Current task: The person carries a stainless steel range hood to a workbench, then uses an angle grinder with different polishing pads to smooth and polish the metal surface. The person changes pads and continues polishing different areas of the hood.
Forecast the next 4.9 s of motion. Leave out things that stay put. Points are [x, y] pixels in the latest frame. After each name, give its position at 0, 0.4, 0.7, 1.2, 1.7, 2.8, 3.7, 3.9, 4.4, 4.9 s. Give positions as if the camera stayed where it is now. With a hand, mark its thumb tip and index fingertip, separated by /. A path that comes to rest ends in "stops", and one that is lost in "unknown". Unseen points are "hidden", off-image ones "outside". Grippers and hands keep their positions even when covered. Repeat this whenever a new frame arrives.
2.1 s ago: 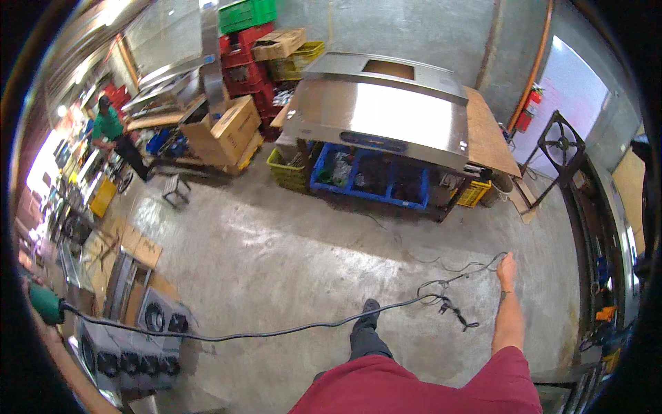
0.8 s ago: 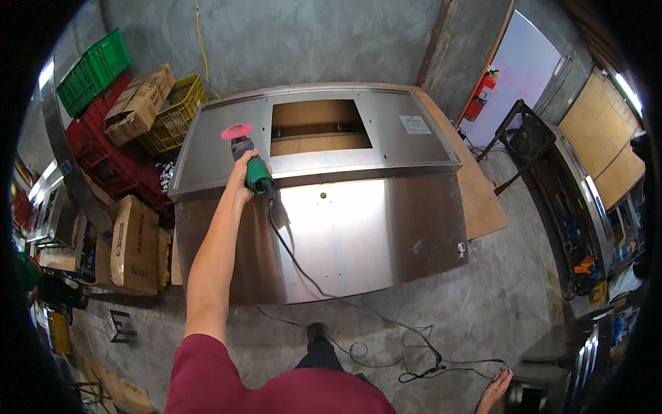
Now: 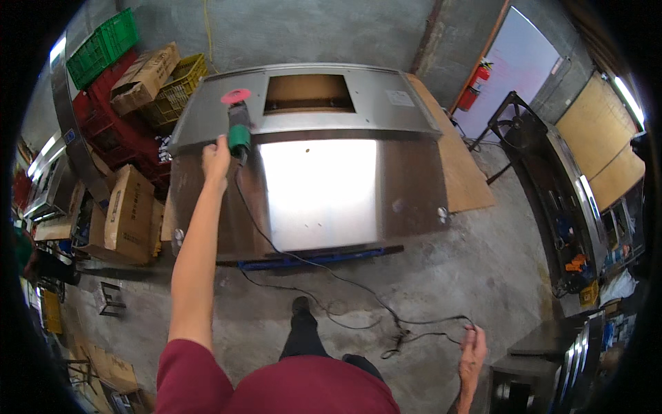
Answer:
long black power cord: [393, 315] [354, 371] [294, 403] [272, 412] [258, 406] [244, 357] [285, 357] [281, 359] [282, 370] [293, 385]
left hand: [238, 136]/[240, 147] [335, 375]/[347, 379] outside/[317, 411] outside [260, 398]/[256, 393] [247, 372]/[238, 353] [267, 363]/[262, 360] [254, 361]/[251, 359] [258, 366]/[260, 362] [293, 387]/[294, 377]
right hand: [473, 334]/[470, 332] [374, 413]/[370, 405] outside [270, 403]/[281, 400] [263, 394]/[273, 404] [236, 322]/[243, 335] [323, 337]/[322, 323] [320, 352]/[316, 339] [330, 398]/[316, 401] [327, 406]/[306, 413]

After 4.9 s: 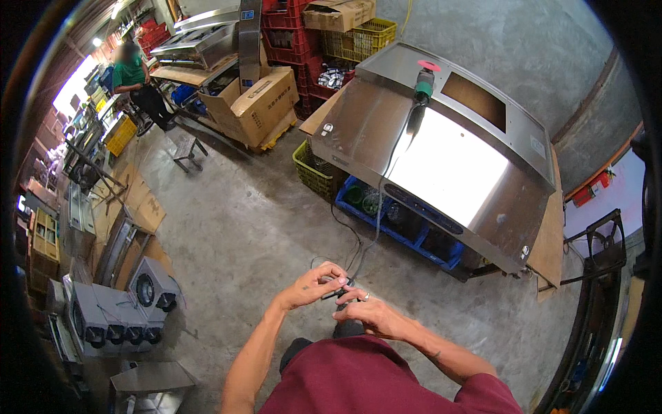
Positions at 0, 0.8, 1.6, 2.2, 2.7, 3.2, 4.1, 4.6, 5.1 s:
long black power cord: [348, 285] [345, 263] [331, 253] [318, 263] [337, 262] [320, 265] [320, 248] [355, 255] [335, 278]
left hand: [344, 288]/[349, 281] [290, 227]/[296, 220] [310, 164]/[314, 164] [326, 283]/[331, 290] [323, 300]/[327, 304] [290, 337]/[284, 330] [311, 274]/[309, 278] [328, 291]/[332, 293] [314, 304]/[316, 315]
right hand: [360, 324]/[339, 317] [407, 290]/[389, 294] [370, 326]/[366, 319] [303, 342]/[296, 339] [359, 212]/[349, 220] [360, 200]/[353, 202] [359, 196]/[348, 198] [375, 187]/[357, 186] [371, 213]/[356, 212]

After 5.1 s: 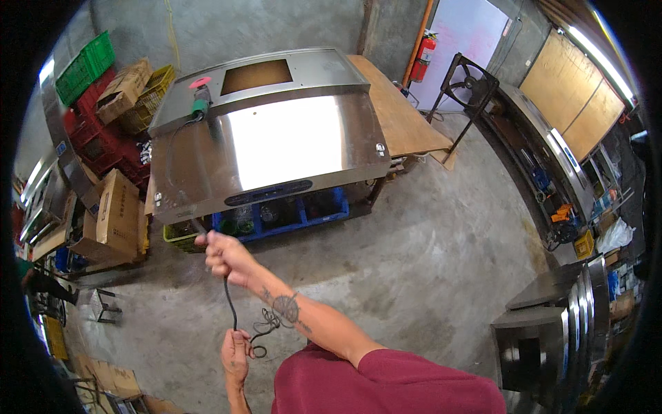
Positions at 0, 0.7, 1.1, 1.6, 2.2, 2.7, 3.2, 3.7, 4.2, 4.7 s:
long black power cord: [230, 300] [233, 360] [242, 335] [258, 350] [299, 310] [298, 367] [256, 410] outside outside outside
left hand: [235, 332]/[248, 338] [205, 340]/[212, 342] [215, 314]/[223, 317] [242, 300]/[248, 303] [296, 346]/[314, 349] [296, 406]/[308, 407] outside outside outside outside
right hand: [211, 232]/[202, 240] [252, 367]/[254, 370] [241, 369]/[241, 354] [278, 356]/[272, 367] [308, 320]/[300, 329] [278, 336]/[275, 337] outside outside outside outside

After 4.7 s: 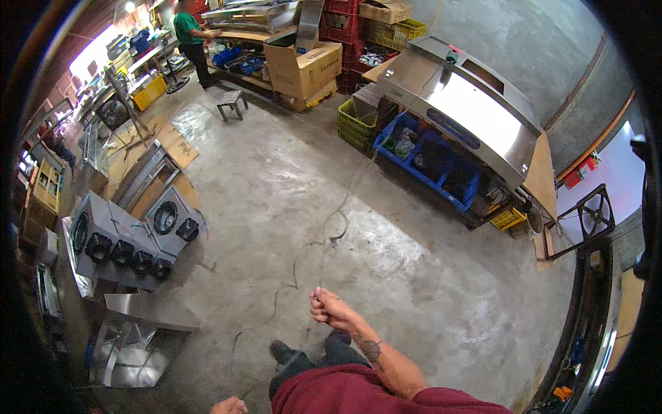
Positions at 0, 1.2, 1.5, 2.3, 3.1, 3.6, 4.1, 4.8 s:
long black power cord: [323, 271] [365, 296] [381, 285] [414, 247] [336, 273] [314, 268] [296, 281] [256, 311]
left hand: [242, 403]/[244, 412] [254, 369]/[248, 362] [278, 329]/[263, 325] [144, 114]/[147, 119] [105, 271]/[109, 272] unknown
right hand: [320, 288]/[314, 294] [422, 251]/[414, 250] [464, 233]/[458, 230] [476, 220]/[474, 220] [428, 173]/[425, 169] [380, 222]/[378, 225] [309, 301]/[317, 289] [224, 380]/[215, 374]

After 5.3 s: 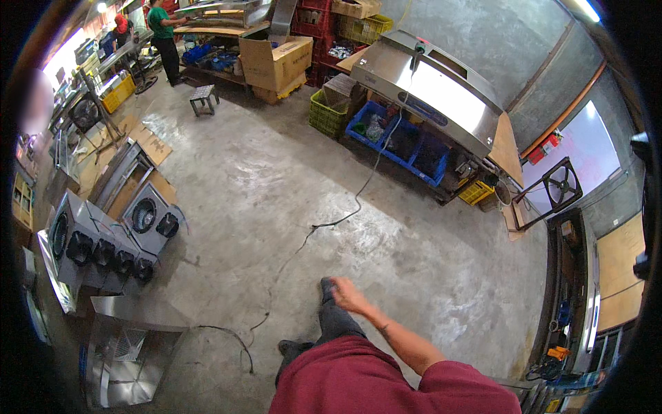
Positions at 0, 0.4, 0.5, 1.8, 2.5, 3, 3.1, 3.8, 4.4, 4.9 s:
long black power cord: [295, 254] [309, 213] [309, 213] [372, 157] [343, 179] [322, 197] [318, 197] [342, 201] [335, 191] [334, 173]
left hand: outside/[185, 410] [278, 350]/[278, 348] [291, 332]/[290, 332] [361, 138]/[365, 140] [270, 179]/[273, 172] [271, 175]/[271, 168] [267, 177]/[266, 180] [292, 257]/[295, 253] [214, 388]/[181, 403] [229, 88]/[207, 91]
right hand: [332, 289]/[330, 278] [388, 194]/[386, 194] [393, 177]/[391, 178] [382, 117]/[380, 119] [392, 99]/[389, 101] [371, 121]/[359, 119] [378, 124]/[371, 125] [386, 102]/[391, 105] [372, 118]/[374, 118] [373, 124]/[373, 121]

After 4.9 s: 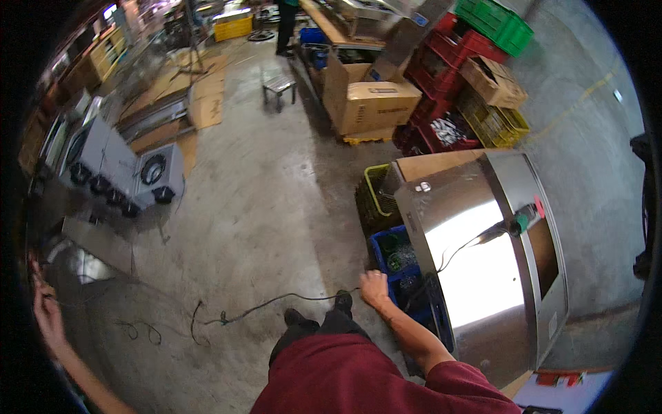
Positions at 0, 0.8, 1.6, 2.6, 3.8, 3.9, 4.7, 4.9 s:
long black power cord: [243, 314] [253, 229] [304, 152] [318, 115] [318, 141] [331, 124] [344, 109] [338, 122]
left hand: [41, 278]/[40, 259] [252, 249]/[272, 248] [265, 65]/[269, 68] [273, 103]/[268, 109] [241, 57]/[239, 62] [266, 65]/[264, 69] [329, 116]/[333, 113] [312, 111]/[312, 108]
right hand: [358, 285]/[363, 280] [257, 210]/[261, 194] [352, 233]/[348, 236] [346, 113]/[337, 112] [350, 170]/[348, 167] [358, 147]/[353, 147] [373, 102]/[362, 103] [394, 131]/[385, 131]

